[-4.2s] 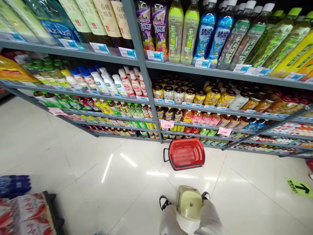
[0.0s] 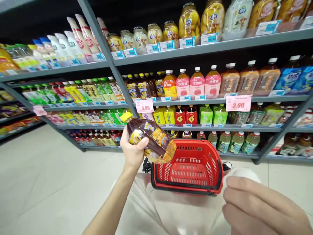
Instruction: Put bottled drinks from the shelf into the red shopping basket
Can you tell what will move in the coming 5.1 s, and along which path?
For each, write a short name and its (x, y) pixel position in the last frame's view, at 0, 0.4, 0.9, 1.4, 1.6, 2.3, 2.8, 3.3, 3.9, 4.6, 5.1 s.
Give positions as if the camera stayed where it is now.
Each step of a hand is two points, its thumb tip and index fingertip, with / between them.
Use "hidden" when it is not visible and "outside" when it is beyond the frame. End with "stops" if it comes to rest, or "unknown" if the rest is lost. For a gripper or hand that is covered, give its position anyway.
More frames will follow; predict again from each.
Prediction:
iced tea bottle with yellow cap: (151, 139) (148, 149) (166, 129) (169, 128) (170, 129) (175, 145) (173, 145) stops
left hand: (149, 137)/(138, 125) (146, 148)/(137, 129) (165, 128)/(157, 122) (169, 128)/(162, 121) (170, 129)/(165, 121) (174, 144)/(173, 134) (166, 137)/(171, 135) (162, 131)/(173, 135) (164, 133)/(174, 138) stops

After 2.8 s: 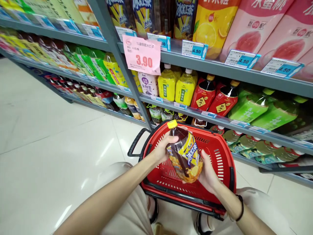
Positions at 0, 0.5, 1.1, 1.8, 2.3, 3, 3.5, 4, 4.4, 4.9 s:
iced tea bottle with yellow cap: (185, 153) (184, 156) (184, 157) (185, 156) (184, 157) (187, 158) (189, 147) (185, 151) (186, 153) (190, 156)
left hand: (178, 139)/(186, 131) (174, 127)/(191, 134) (175, 131)/(190, 141) (176, 129)/(190, 138) (176, 130)/(190, 138) (178, 131)/(190, 133) (177, 127)/(180, 132) (169, 122)/(183, 126) (165, 122)/(182, 129) (169, 124)/(187, 131)
right hand: (199, 150)/(186, 154) (192, 163)/(190, 154) (191, 165)/(189, 154) (192, 162)/(190, 156) (191, 163)/(188, 156) (199, 154)/(187, 157) (205, 152)/(185, 169) (195, 168)/(196, 150) (191, 173)/(200, 150) (207, 160)/(201, 151)

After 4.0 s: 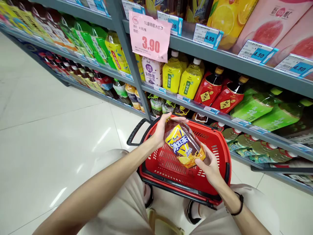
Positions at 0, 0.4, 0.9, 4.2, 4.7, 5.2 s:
iced tea bottle with yellow cap: (184, 144) (185, 145) (189, 149) (205, 161) stops
iced tea bottle with yellow cap: (161, 6) (161, 6) (161, 6) (161, 6) outside outside
left hand: (171, 112)/(185, 119) (168, 112)/(185, 121) (172, 115)/(189, 123) (174, 70)/(173, 73) (178, 0)/outside (181, 8)/outside
right hand: (194, 160)/(196, 143) (189, 165)/(200, 143) (206, 154)/(200, 145) unknown

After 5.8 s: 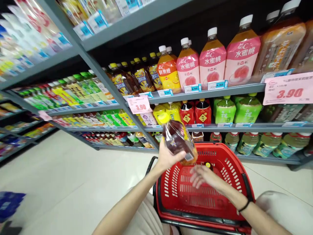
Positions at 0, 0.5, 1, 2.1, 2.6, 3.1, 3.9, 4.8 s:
iced tea bottle with yellow cap: (178, 139) (196, 170) (193, 165) (189, 164) (193, 168) (193, 170) (188, 172) (186, 172)
left hand: (185, 154)/(173, 131) (199, 185)/(189, 150) (197, 173)/(184, 146) (191, 166)/(184, 148) (188, 173)/(183, 147) (186, 173)/(180, 148) (177, 171)/(184, 148) (177, 172)/(187, 152)
right hand: (194, 169)/(193, 177) (202, 159)/(193, 169) (198, 161)/(193, 159) (193, 173)/(196, 158) (204, 162)/(195, 169) (203, 162)/(192, 168) (198, 162)/(189, 172) (197, 180)/(197, 169)

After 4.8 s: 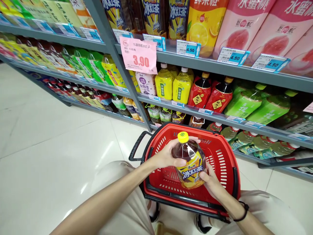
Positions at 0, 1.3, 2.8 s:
iced tea bottle with yellow cap: (190, 162) (188, 154) (187, 155)
left hand: (188, 165)/(199, 140) (175, 126)/(185, 130) (184, 158)/(183, 144)
right hand: (198, 172)/(195, 157) (192, 178)/(202, 151) (216, 164)/(217, 165)

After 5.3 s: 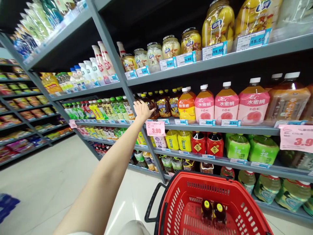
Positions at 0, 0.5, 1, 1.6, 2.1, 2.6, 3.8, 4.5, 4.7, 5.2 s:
iced tea bottle with yellow cap: (142, 104) (148, 104) (167, 145) (215, 223) (211, 225) (213, 225) (215, 227) stops
left hand: (153, 108)/(142, 102) (159, 112)/(144, 105) (165, 153)/(173, 148) outside/(205, 192) outside/(204, 191) outside/(205, 193) outside/(207, 195) stops

